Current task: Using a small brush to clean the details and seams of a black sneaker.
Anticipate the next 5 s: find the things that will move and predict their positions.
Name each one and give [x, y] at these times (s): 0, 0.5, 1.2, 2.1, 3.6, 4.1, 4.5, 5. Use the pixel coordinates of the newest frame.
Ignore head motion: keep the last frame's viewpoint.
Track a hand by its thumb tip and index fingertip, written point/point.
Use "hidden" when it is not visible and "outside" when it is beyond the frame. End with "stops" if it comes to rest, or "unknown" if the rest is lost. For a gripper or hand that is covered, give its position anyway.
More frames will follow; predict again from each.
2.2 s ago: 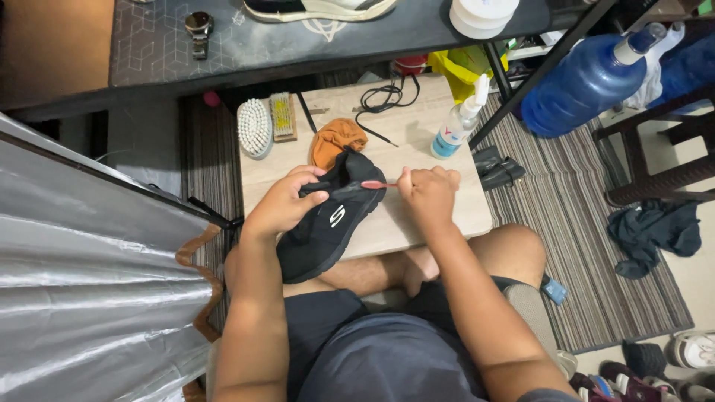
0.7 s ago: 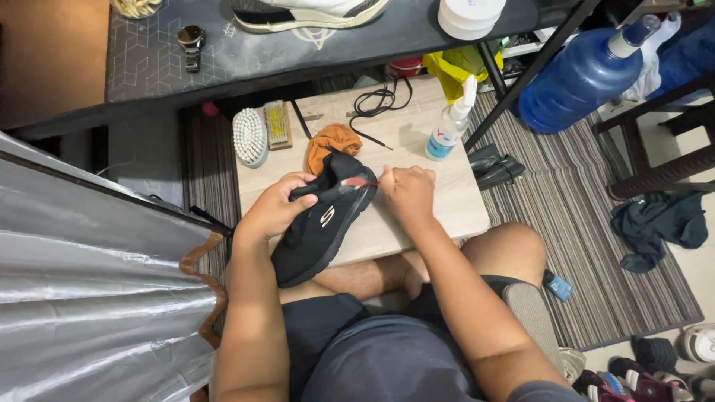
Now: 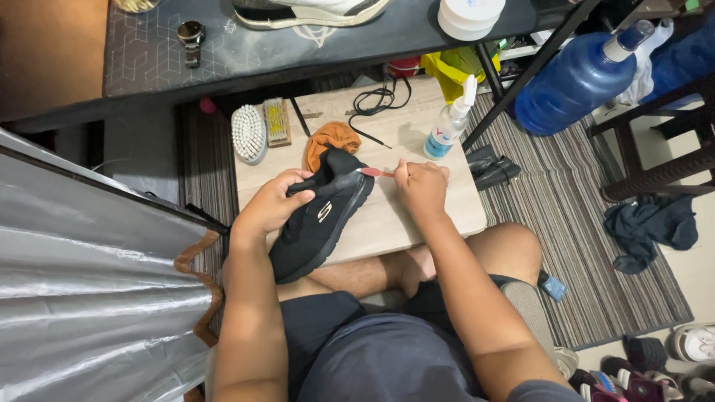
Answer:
pink toothbrush: [381, 173] [358, 186] [343, 189] [368, 184] [361, 186] [378, 175] [337, 190] [376, 175]
right hand: [402, 163]/[405, 183] [378, 172]/[383, 191] [364, 172]/[374, 190] [389, 173]/[396, 191] [381, 170]/[391, 187] [400, 162]/[407, 180] [356, 170]/[368, 188] [395, 162]/[403, 182]

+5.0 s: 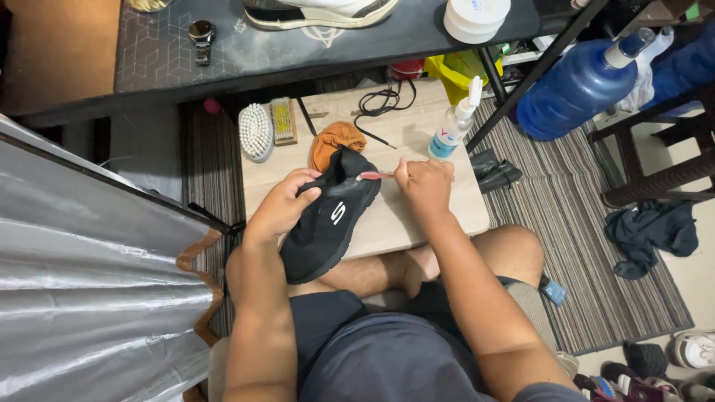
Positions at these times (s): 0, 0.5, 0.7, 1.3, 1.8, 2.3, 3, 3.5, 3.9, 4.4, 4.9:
pink toothbrush: [381, 175] [345, 190] [343, 192] [366, 178] [369, 179] [378, 179] [382, 172] [364, 180] [359, 180] [382, 168] [339, 183]
right hand: [400, 162]/[408, 182] [367, 177]/[374, 197] [365, 176]/[374, 195] [385, 167]/[391, 186] [390, 168]/[396, 185] [395, 170]/[400, 188] [400, 162]/[406, 181] [383, 170]/[387, 190] [378, 167]/[384, 186] [401, 159]/[405, 179] [361, 170]/[370, 186]

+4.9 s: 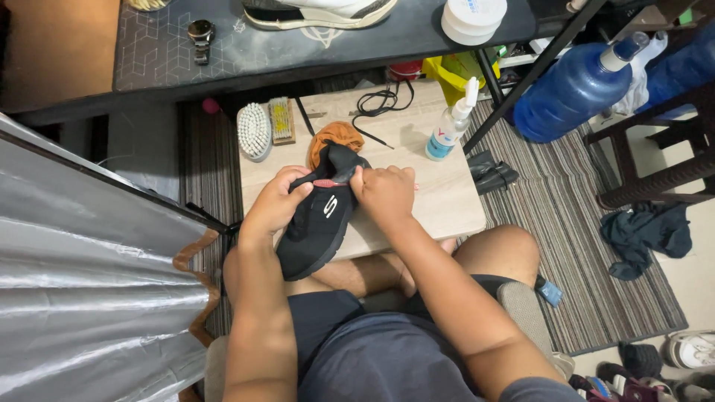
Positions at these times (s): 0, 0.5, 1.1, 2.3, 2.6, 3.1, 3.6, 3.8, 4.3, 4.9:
pink toothbrush: [336, 183] [380, 168] [337, 183] [338, 187] [347, 183] [351, 179] [362, 180] [379, 168] [338, 190] [345, 188]
right hand: [359, 171]/[367, 186] [404, 160]/[407, 177] [358, 171]/[366, 188] [358, 173]/[368, 189] [369, 169]/[378, 187] [372, 168]/[381, 182] [383, 164]/[393, 181] [396, 157]/[405, 174] [357, 172]/[370, 189] [364, 169]/[374, 187]

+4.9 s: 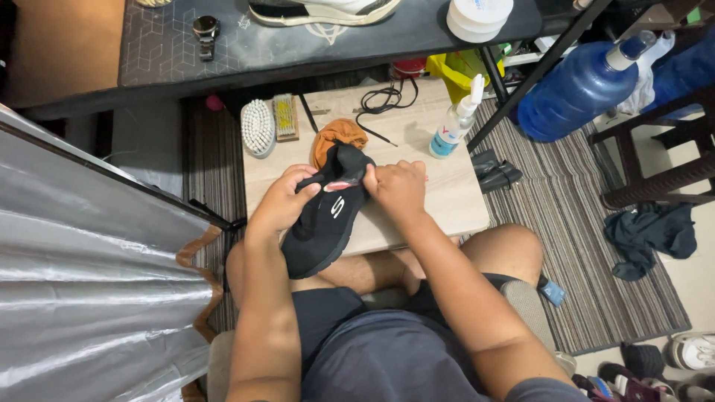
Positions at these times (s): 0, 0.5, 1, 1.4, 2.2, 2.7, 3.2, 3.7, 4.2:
pink toothbrush: [349, 185] [379, 176] [345, 185] [349, 187] [369, 180] [375, 177] [387, 166] [384, 163] [373, 173]
right hand: [368, 167]/[378, 185] [398, 163]/[404, 183] [368, 172]/[376, 190] [371, 174]/[380, 193] [388, 170]/[394, 190] [392, 167]/[399, 186] [407, 159]/[412, 180] [403, 158]/[407, 176] [393, 166]/[397, 184]

